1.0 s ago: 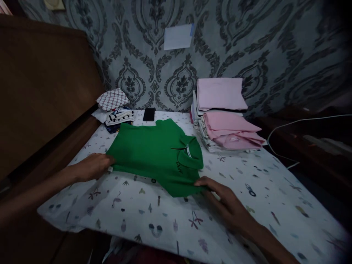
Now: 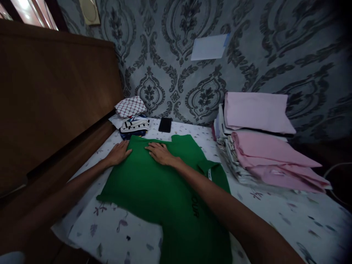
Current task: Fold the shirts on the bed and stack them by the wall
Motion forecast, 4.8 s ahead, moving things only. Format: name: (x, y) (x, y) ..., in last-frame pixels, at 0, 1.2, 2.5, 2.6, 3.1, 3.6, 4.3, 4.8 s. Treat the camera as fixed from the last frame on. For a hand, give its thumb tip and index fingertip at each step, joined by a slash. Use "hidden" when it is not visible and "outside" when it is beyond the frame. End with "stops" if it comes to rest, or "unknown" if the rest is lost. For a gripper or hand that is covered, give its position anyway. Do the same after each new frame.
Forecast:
green polo shirt: (165, 183) (165, 183) (163, 182) (164, 184) (162, 191) (162, 191) (162, 191) (166, 192)
left hand: (130, 150)/(129, 142) (129, 150)/(132, 148) (135, 138)/(138, 137) (131, 141)/(135, 140) (131, 153)/(133, 151) (147, 155)/(143, 144) (130, 193)/(132, 184) (113, 194)/(124, 190)
right hand: (149, 153)/(145, 149) (120, 209)/(118, 209) (191, 137)/(191, 137) (195, 145)/(195, 142) (188, 162)/(186, 166) (170, 159)/(174, 151) (206, 237)/(191, 222) (216, 253)/(202, 252)

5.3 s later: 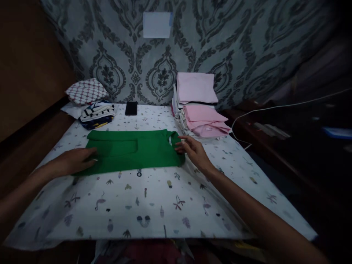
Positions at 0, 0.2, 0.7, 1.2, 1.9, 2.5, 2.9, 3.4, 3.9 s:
left hand: (96, 158)/(97, 154) (140, 151)/(142, 146) (181, 159)/(178, 160) (183, 161)/(179, 165) (183, 162)/(181, 164) (160, 160)/(162, 159) (145, 147)/(142, 142) (142, 152)/(143, 149) (141, 151)/(142, 145)
right hand: (180, 141)/(177, 139) (190, 150)/(185, 148) (187, 153)/(179, 149) (174, 137)/(177, 136) (173, 127)/(170, 127) (185, 160)/(183, 161) (179, 151)/(177, 150) (173, 158)/(172, 160) (171, 159)/(168, 154)

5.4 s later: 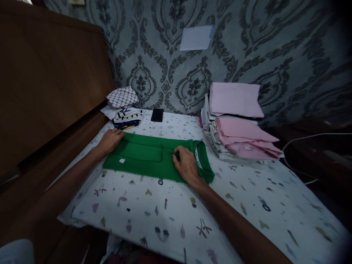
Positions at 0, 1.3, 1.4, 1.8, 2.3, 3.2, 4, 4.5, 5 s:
green polo shirt: (154, 157) (155, 158) (155, 156) (167, 158) (175, 158) (174, 158) (173, 159) (194, 163) (194, 166)
left hand: (121, 138)/(123, 138) (123, 134)/(118, 137) (124, 136)/(119, 137) (133, 127)/(131, 125) (161, 134)/(158, 135) (158, 139)/(159, 134) (145, 148)/(141, 144) (201, 158)/(197, 144) (197, 157)/(197, 144)
right hand: (175, 155)/(173, 154) (108, 173)/(113, 166) (112, 167)/(112, 164) (133, 158)/(132, 154) (157, 162)/(164, 164) (168, 164)/(165, 158) (154, 148)/(155, 144) (206, 141)/(196, 142) (197, 147)/(194, 139)

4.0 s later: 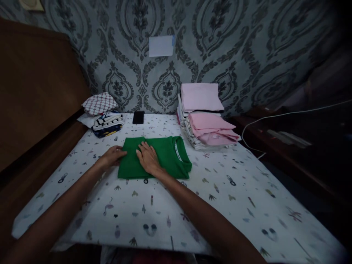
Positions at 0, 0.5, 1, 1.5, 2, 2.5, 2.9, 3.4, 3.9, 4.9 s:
green polo shirt: (155, 157) (172, 157) (173, 160) (172, 159) (172, 160) (170, 160) (169, 159) (172, 163) (223, 116) (216, 123)
left hand: (128, 151)/(124, 148) (178, 152)/(174, 140) (176, 152)/(175, 140) (180, 158)/(173, 146) (183, 189)/(189, 182) (155, 137)/(154, 139) (154, 141)/(150, 140) unknown
right hand: (136, 150)/(137, 146) (180, 136)/(173, 139) (174, 143)/(171, 136) (157, 140)/(155, 138) (160, 142)/(157, 135) (161, 151)/(164, 142) (165, 146)/(164, 141) (172, 143)/(173, 137) (243, 111)/(245, 114) (203, 123)/(203, 118)

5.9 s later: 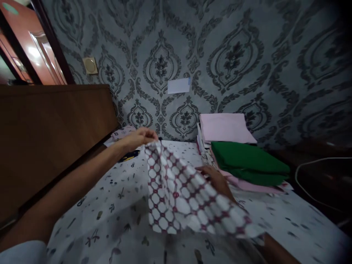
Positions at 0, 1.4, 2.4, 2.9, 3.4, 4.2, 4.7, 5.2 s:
white shirt with red lattice pattern: (184, 194) (168, 195) (164, 199) (131, 201) hidden (163, 221) (161, 225) (165, 209)
grey garment: (119, 135) (115, 134) (110, 149) stops
left hand: (154, 143)/(154, 143) (107, 115)/(105, 111) (133, 177)/(132, 177) (105, 167)/(105, 162) unknown
right hand: (197, 175)/(192, 175) (192, 184)/(188, 186) (191, 219)/(187, 208) (190, 203)/(190, 210) (197, 225)/(205, 231) outside outside (225, 239)/(233, 252)

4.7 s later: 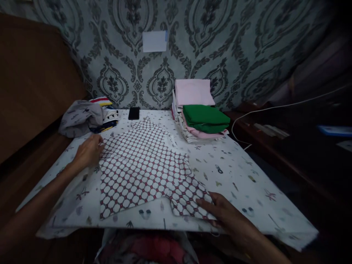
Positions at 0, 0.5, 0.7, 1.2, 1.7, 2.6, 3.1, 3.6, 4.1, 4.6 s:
white shirt with red lattice pattern: (144, 166) (147, 153) (139, 103) (151, 88) (149, 157) (140, 165) (145, 160) stops
left hand: (106, 146)/(104, 148) (109, 169)/(114, 170) (106, 81)/(108, 81) (100, 87)/(101, 86) (101, 169)/(104, 172) (117, 131)/(115, 132) (133, 134)/(135, 130) (123, 138)/(119, 131) (140, 162)/(139, 151) (136, 179)/(138, 161)
right hand: (192, 197)/(196, 202) (188, 162)/(192, 168) (192, 89)/(195, 87) (201, 108)/(202, 114) (189, 200)/(189, 210) (158, 122)/(159, 121) (152, 125)/(149, 122) (159, 131)/(159, 126) (155, 155)/(154, 146) (159, 184)/(152, 169)

